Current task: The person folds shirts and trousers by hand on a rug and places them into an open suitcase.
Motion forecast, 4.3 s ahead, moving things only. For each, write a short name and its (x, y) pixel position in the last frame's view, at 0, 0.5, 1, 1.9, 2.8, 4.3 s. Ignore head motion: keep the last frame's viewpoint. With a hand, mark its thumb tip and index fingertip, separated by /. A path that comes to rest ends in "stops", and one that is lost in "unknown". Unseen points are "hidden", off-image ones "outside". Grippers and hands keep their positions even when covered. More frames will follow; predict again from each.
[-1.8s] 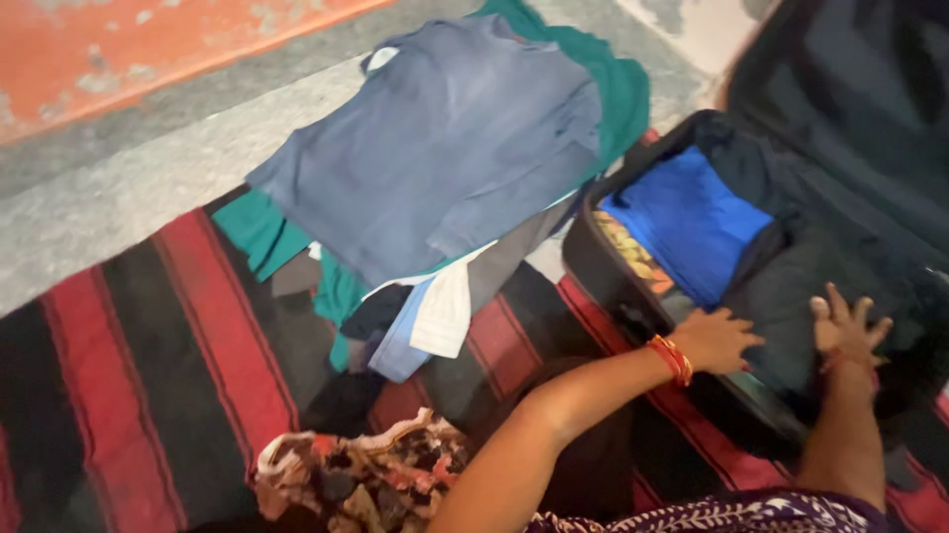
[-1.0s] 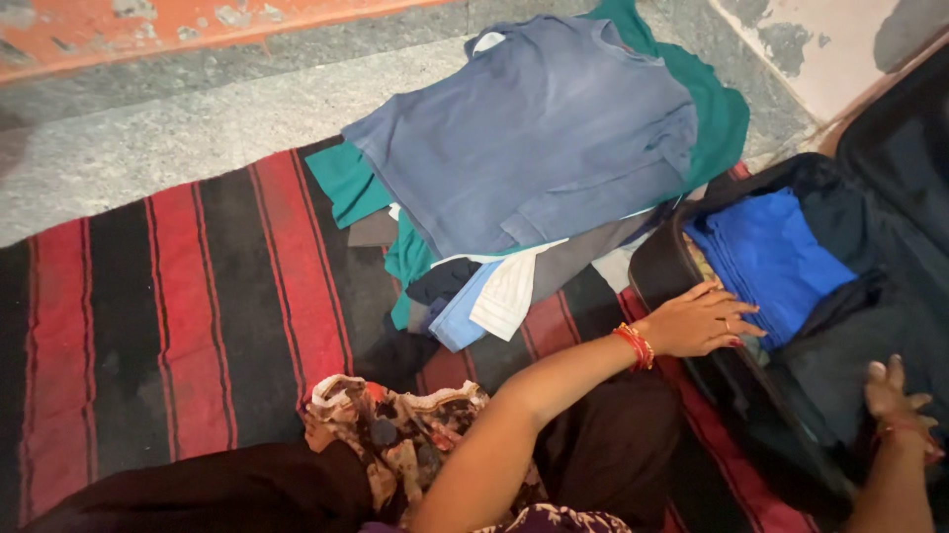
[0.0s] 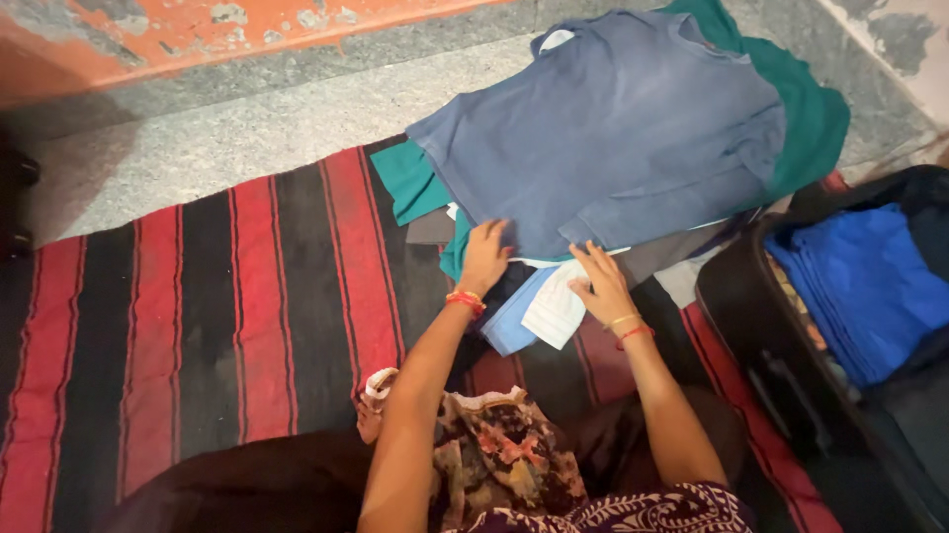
gray-blue long-sleeved shirt: (601, 127) (601, 127) (601, 127) (596, 133) (602, 138) (623, 177)
left hand: (508, 249)/(504, 219) (490, 254)/(487, 232) (491, 255)/(490, 233) (510, 252)/(510, 235) (537, 285)/(522, 254) (502, 277)/(521, 271)
right hand: (570, 284)/(575, 247) (560, 292)/(562, 255) (559, 291)/(560, 255) (574, 283)/(579, 248) (575, 278)/(589, 233) (626, 302)/(625, 301)

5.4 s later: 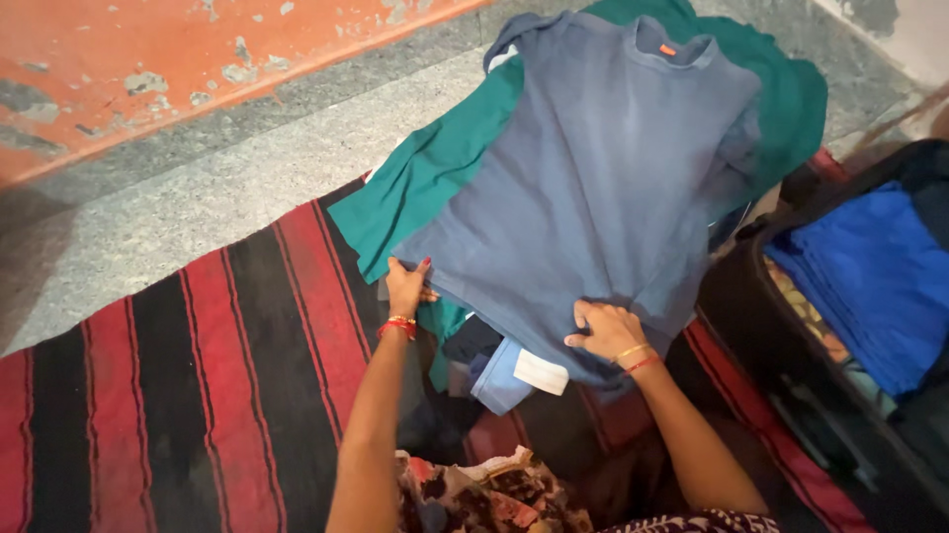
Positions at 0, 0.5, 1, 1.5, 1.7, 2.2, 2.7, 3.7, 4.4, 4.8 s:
gray-blue long-sleeved shirt: (599, 187) (586, 193) (591, 196) (578, 198) (573, 189) (568, 194) stops
left hand: (428, 258)/(405, 263) (407, 266)/(401, 274) (387, 281)/(388, 289) (355, 262)/(357, 268) (358, 272)/(357, 278) (344, 277)/(343, 287) (488, 251)/(488, 223) (577, 290)/(584, 262) (575, 289)/(576, 263) (582, 296)/(587, 265)
right hand: (566, 340)/(585, 322) (562, 339)/(578, 333) (561, 342)/(578, 329) (557, 387)/(537, 325) (566, 357)/(551, 333) (552, 362)/(546, 350) (594, 281)/(605, 250) (612, 276)/(631, 239) (586, 283)/(596, 253) (588, 282)/(595, 252)

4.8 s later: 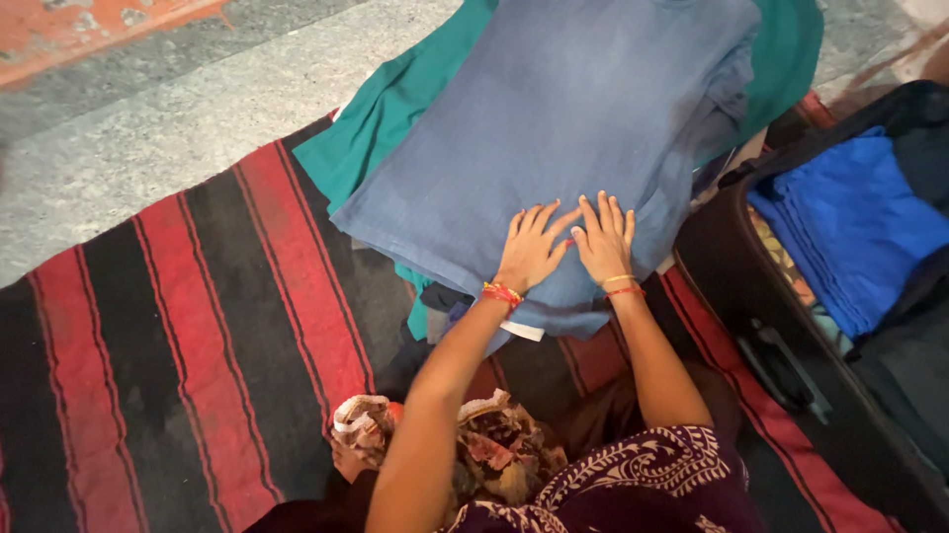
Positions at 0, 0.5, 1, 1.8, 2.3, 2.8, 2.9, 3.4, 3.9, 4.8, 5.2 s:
gray-blue long-sleeved shirt: (560, 141) (568, 143) (564, 142) (558, 140) (564, 132) (537, 146) (535, 165) (528, 194) (525, 196) (511, 234) (502, 233)
left hand: (569, 244)/(575, 211) (557, 339)/(570, 313) (560, 341)/(560, 340) (380, 207)/(359, 181) (358, 166)/(358, 168) (300, 182)/(292, 177) (301, 194)/(293, 184) (419, 181)/(402, 160) (417, 173)/(407, 165) (407, 181)/(391, 156) (547, 227)/(545, 201)
right hand: (576, 230)/(584, 199) (584, 231)/(580, 202) (572, 245)/(574, 210) (526, 256)/(535, 216) (504, 292)/(498, 255) (507, 304)/(493, 289) (492, 331)/(476, 317) (614, 255)/(610, 202) (591, 252)/(589, 245) (566, 271)/(566, 262) (577, 270)/(582, 226)

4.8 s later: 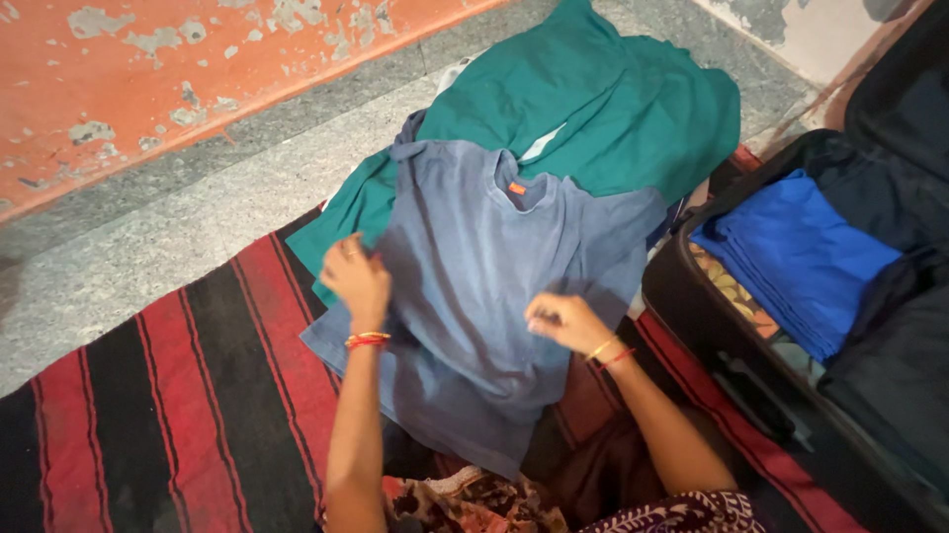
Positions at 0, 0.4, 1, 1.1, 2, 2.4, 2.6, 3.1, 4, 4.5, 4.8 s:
gray-blue long-sleeved shirt: (477, 296) (471, 296) (471, 296) (471, 296) (471, 296) (471, 296) (470, 297) (470, 294) (459, 289) (458, 294) (446, 291)
left hand: (375, 257)/(358, 236) (511, 286)/(506, 262) (508, 284)/(505, 262) (507, 285)/(505, 263) (504, 285)/(502, 264) (505, 285)/(503, 265) (505, 285)/(502, 266) (504, 286)/(502, 266) (559, 384)/(563, 361) (745, 481)/(786, 450) (607, 444)/(675, 453)
right hand: (530, 326)/(530, 318) (545, 323)/(543, 281) (545, 321)/(543, 279) (545, 321)/(542, 279) (548, 314)/(545, 282) (565, 235)/(571, 206) (566, 226)/(586, 190) (570, 239)/(575, 232) (552, 319)/(550, 266) (554, 320)/(557, 269) (544, 322)/(547, 273)

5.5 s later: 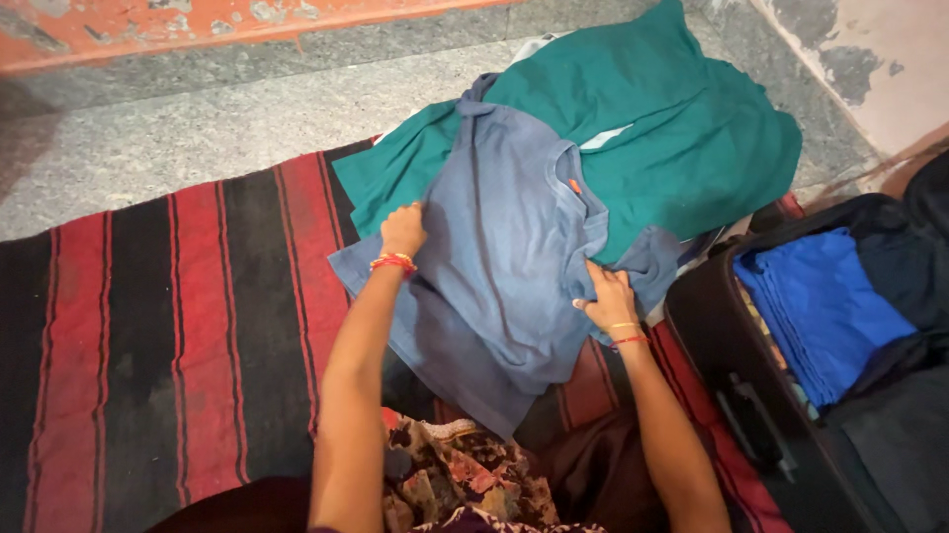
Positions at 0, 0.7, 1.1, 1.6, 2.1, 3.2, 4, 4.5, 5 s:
gray-blue long-sleeved shirt: (489, 259) (502, 299) (511, 293) (504, 299) (496, 285) (489, 316) (510, 360) (531, 189) (737, 46)
left hand: (419, 231)/(416, 205) (433, 289)/(433, 280) (497, 171)/(482, 148) (514, 150)/(514, 146) (456, 132)/(445, 116) (470, 256)/(483, 228) (365, 282)/(383, 259) (422, 13)/(448, 20) (409, 10)/outside
right hand: (576, 305)/(586, 258) (656, 268)/(668, 248) (593, 283)/(612, 252) (588, 289)/(602, 255) (590, 285)/(602, 253) (587, 297)/(604, 272) (691, 384)/(686, 361) (795, 101)/(797, 86) (866, 48)/(890, 23)

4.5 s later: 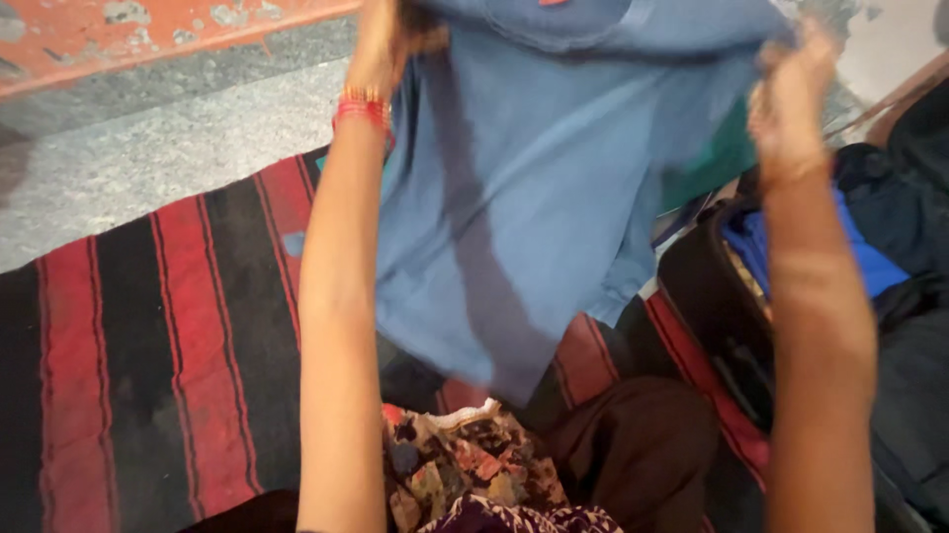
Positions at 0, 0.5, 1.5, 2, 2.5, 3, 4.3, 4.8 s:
gray-blue long-sleeved shirt: (526, 170) (729, 0) (543, 119) (543, 143) (536, 176) (536, 176) (530, 166) (494, 165)
left hand: outside/(424, 1) outside (433, 215)/(442, 191) (362, 231)/(387, 220) (515, 215)/(515, 173) (559, 245)/(566, 218) (586, 292)/(586, 285) (532, 259)/(518, 258)
right hand: (798, 52)/(800, 36) outside (583, 253)/(585, 241) (616, 314)/(608, 301) (562, 235)/(566, 200) (591, 201)/(608, 175) (688, 94)/(717, 57) (580, 59)/(608, 23)

